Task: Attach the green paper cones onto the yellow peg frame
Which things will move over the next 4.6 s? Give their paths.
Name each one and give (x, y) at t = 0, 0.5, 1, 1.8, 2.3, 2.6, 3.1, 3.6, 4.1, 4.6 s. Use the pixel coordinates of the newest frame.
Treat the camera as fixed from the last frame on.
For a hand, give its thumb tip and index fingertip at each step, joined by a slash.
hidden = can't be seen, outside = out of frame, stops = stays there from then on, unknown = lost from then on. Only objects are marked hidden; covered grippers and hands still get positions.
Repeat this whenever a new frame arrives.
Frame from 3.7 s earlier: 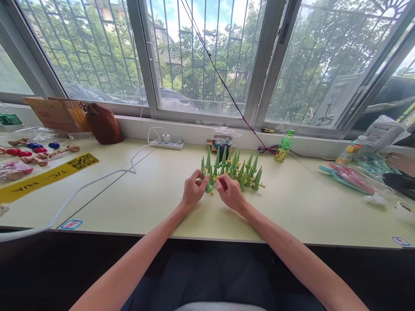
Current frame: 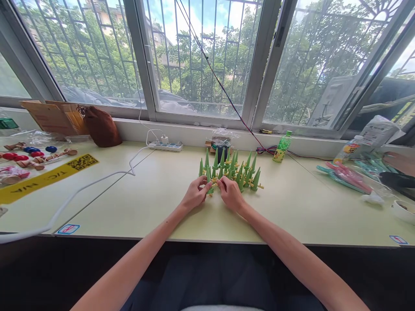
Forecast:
left hand: (214, 182)/(211, 185) (215, 185)/(212, 185) (215, 185)/(212, 185) (208, 178)/(209, 182) (214, 185)/(211, 181) (215, 188)/(212, 185) (213, 184)/(209, 179) (206, 176)/(212, 197) (214, 184)/(209, 193) (217, 190)/(214, 190)

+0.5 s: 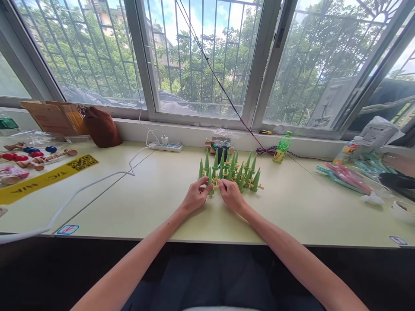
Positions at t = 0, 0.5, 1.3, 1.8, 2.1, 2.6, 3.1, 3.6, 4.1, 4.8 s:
green paper cone: (211, 189) (212, 189) (213, 184) (214, 190) (214, 191) (214, 187) (210, 185) (213, 186) (212, 183) (216, 182)
left hand: (215, 186)/(212, 186) (215, 186)/(212, 186) (208, 178)/(209, 183) (214, 186)/(211, 182) (215, 189)/(212, 186) (213, 184)/(209, 180) (206, 177)/(212, 198) (214, 185)/(210, 194) (218, 191)/(214, 190) (209, 180)/(211, 182)

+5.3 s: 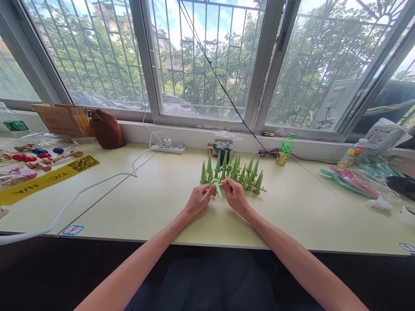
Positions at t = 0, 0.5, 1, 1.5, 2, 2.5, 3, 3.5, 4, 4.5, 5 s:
left hand: (216, 185)/(214, 197) (220, 193)/(218, 193) (217, 193)/(221, 187) (212, 181)/(215, 196) (219, 191)/(217, 195) (219, 192)/(222, 190) (217, 193)/(223, 189) (220, 194)/(214, 201) (221, 195)/(212, 201) (222, 194)/(213, 201) (221, 195)/(216, 199)

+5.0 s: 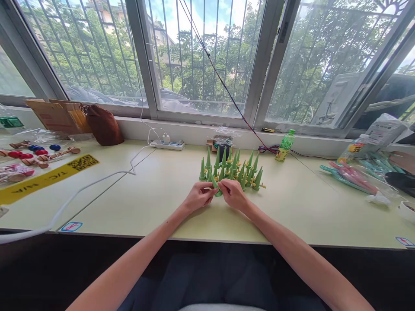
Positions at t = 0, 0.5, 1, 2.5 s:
left hand: (220, 191)/(215, 196) (219, 191)/(217, 197) (219, 189)/(216, 196) (207, 180)/(207, 179)
right hand: (219, 184)/(227, 192) (219, 185)/(227, 194) (215, 189)/(222, 194) (214, 191)/(212, 191)

